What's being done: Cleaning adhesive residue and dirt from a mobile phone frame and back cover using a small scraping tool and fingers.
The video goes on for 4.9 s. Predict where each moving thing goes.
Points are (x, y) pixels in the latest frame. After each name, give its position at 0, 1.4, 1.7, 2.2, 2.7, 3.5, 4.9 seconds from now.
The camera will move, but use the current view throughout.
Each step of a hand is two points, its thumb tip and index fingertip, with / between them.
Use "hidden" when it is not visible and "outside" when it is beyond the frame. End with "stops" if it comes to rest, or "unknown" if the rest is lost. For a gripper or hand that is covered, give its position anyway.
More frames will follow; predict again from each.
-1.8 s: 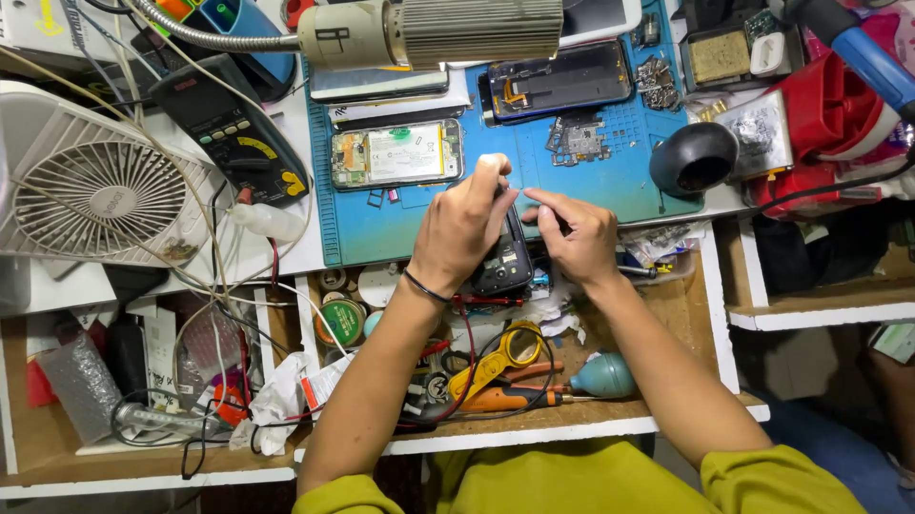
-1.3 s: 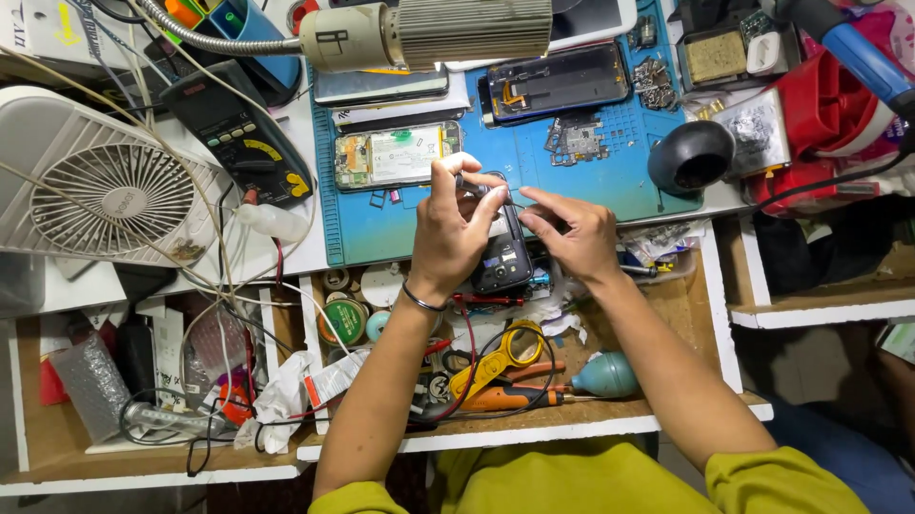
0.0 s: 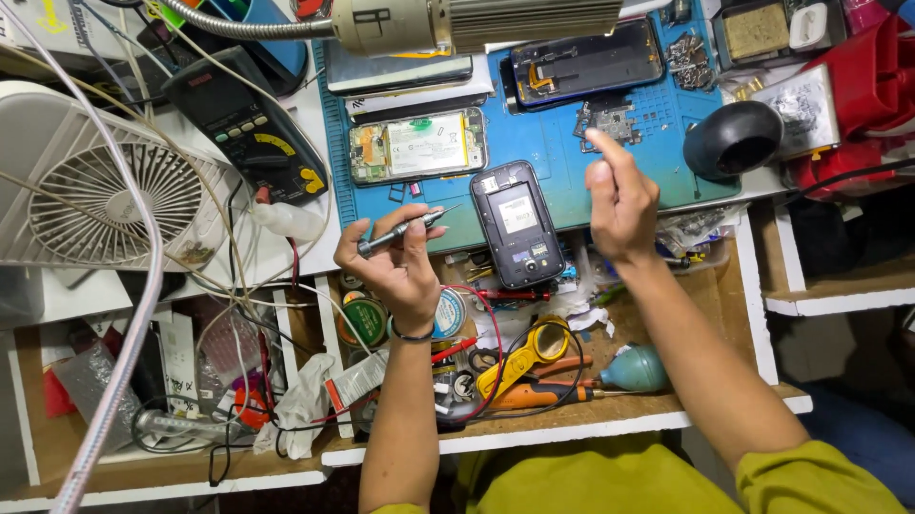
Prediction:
small precision screwdriver: (402, 231) (458, 227) (455, 226) (466, 216) (464, 200) (473, 197) hidden
left hand: (413, 220)/(365, 217) (477, 220)/(462, 206) (474, 218)/(458, 204) (478, 217)/(473, 198) (493, 187)/(470, 195) (504, 202)/(467, 178) (509, 220)/(491, 170)
right hand: (603, 168)/(588, 138) (533, 219)/(525, 211) stops

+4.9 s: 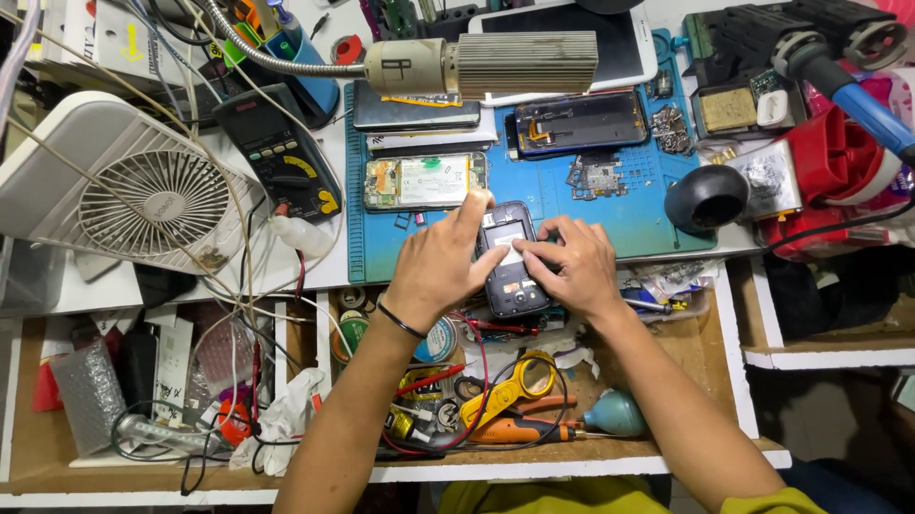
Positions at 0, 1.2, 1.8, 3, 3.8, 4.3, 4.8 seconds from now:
small precision screwdriver: hidden hidden (475, 218) (494, 230) (535, 186) (446, 302) (441, 303)
left hand: (500, 250)/(487, 205) (486, 244)/(480, 194) (475, 239)/(485, 197) (490, 232)/(498, 222) (526, 191)/(525, 188) (474, 299)/(452, 320) (482, 306)/(451, 318)
right hand: (525, 252)/(518, 245) (526, 254)/(519, 246) (525, 253)/(517, 245) (524, 253)/(517, 246) (525, 253)/(522, 248) (529, 251)/(516, 237) (569, 248)/(567, 195)

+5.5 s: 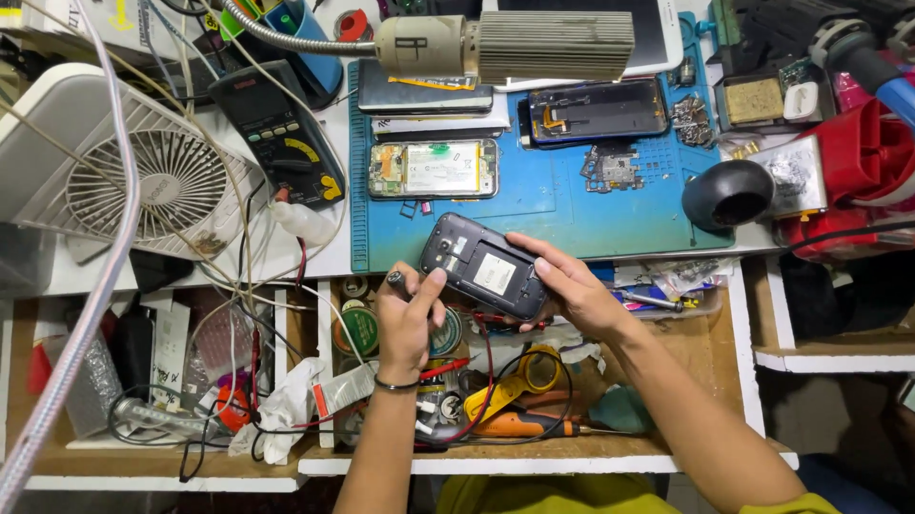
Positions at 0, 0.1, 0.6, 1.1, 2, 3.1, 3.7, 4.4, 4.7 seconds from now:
black phone with open back: (486, 267) (482, 270) (488, 288) (494, 273) stops
small precision screwdriver: (399, 284) (397, 283) (440, 248) (361, 236) (404, 258) (458, 212) hidden hidden (467, 195)
left hand: (436, 267)/(412, 292) (436, 264)/(410, 290) (472, 238)/(442, 264) (380, 238)/(359, 206) (414, 246)/(414, 244) (470, 207)/(467, 189) (483, 212)/(501, 190) (498, 193)/(491, 188) (486, 199)/(456, 127)
right hand: (539, 263)/(509, 234) (532, 271)/(507, 235) (509, 314)/(472, 281) (506, 300)/(485, 258) (507, 298)/(488, 256) stops

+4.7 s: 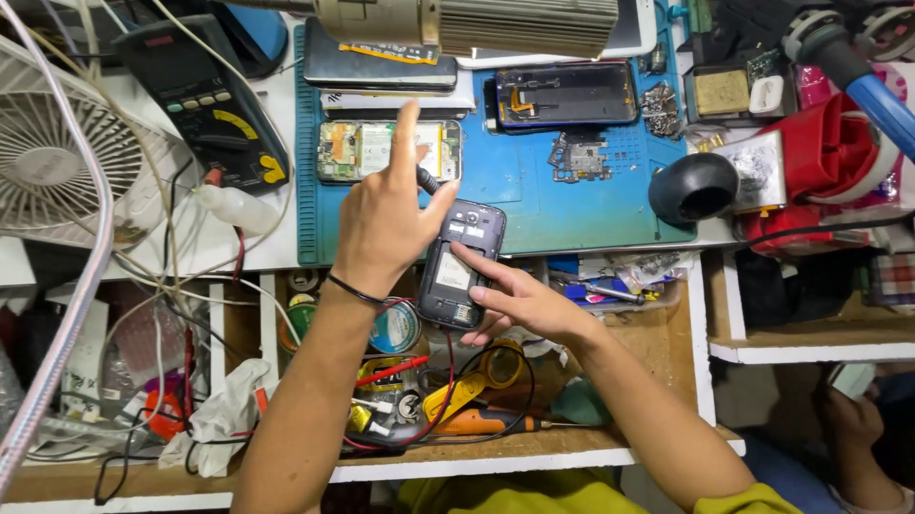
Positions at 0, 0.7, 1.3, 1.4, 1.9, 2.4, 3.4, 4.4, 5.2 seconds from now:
small precision screwdriver: (427, 181) (434, 189) (439, 195) (441, 190) (437, 186) hidden hidden (454, 214) (402, 185)
left hand: (448, 185)/(414, 104) (470, 185)/(443, 155) (462, 199)/(451, 146) (458, 198)/(442, 151) (450, 196)/(442, 152) (443, 194)/(454, 158) (435, 198)/(439, 205) (431, 203)/(435, 212) (408, 173)/(410, 157)
right hand: (471, 294)/(453, 244) (471, 294)/(457, 231) (470, 295)/(463, 226) stops

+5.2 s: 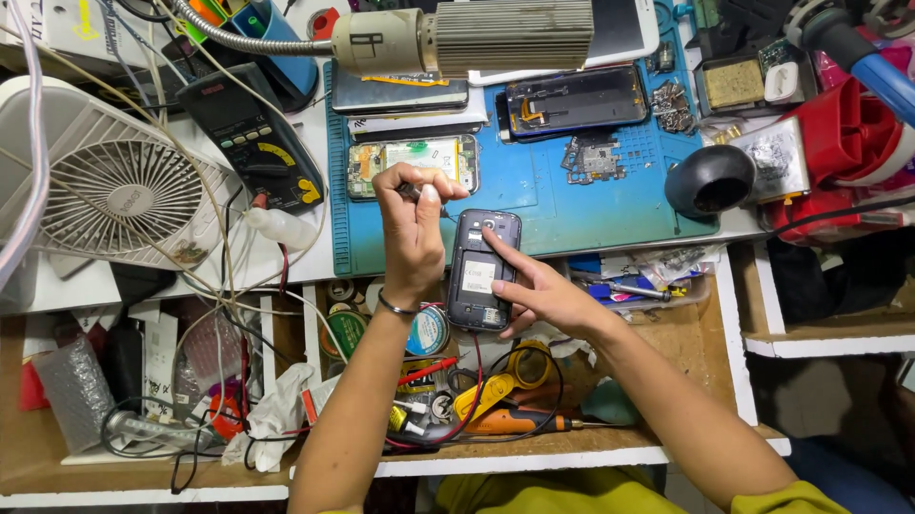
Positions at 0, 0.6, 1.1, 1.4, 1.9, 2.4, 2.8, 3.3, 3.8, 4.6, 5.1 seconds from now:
small precision screwdriver: (419, 198) (426, 189) (427, 189) (429, 189) (463, 198) (458, 201) (454, 203) (456, 208) (459, 212) (461, 208) (545, 164)
left hand: (424, 188)/(425, 173) (435, 179)/(438, 178) (438, 181)/(441, 179) (439, 179)/(443, 179) (471, 204)/(484, 179) (474, 200)/(463, 190) (481, 208)/(460, 180) (467, 207)/(474, 178) (466, 218)/(467, 201) (448, 216)/(454, 204) (534, 177)/(532, 169)

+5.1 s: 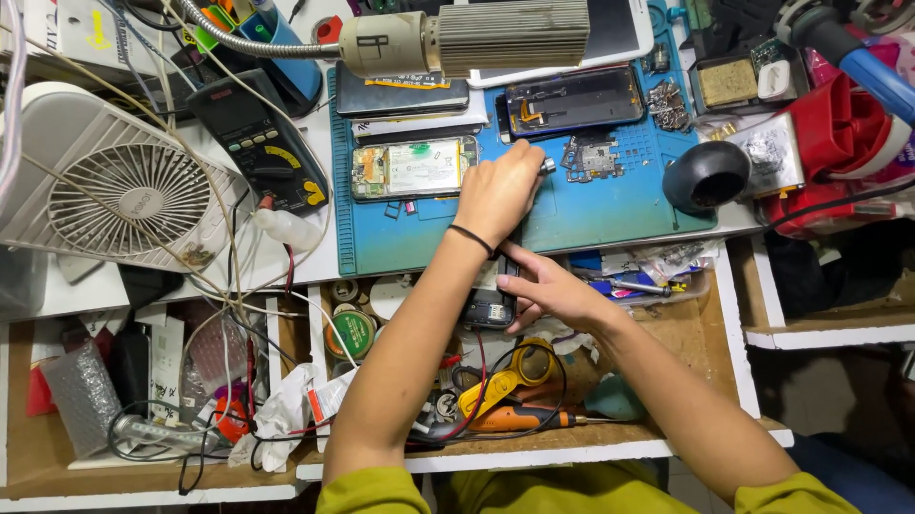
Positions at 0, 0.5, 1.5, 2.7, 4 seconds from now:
black phone with open back: (493, 281) (488, 272) (500, 264) stops
small precision screwdriver: (545, 166) (512, 148) (482, 198) hidden hidden
left hand: (534, 179)/(532, 171) (519, 159)/(513, 153) (494, 201)/(487, 178) (499, 191)/(509, 181) (489, 193)/(489, 176)
right hand: (499, 283)/(493, 240) (502, 284)/(495, 240) (516, 265)/(502, 278) (520, 265)/(495, 239) (522, 259)/(503, 227)

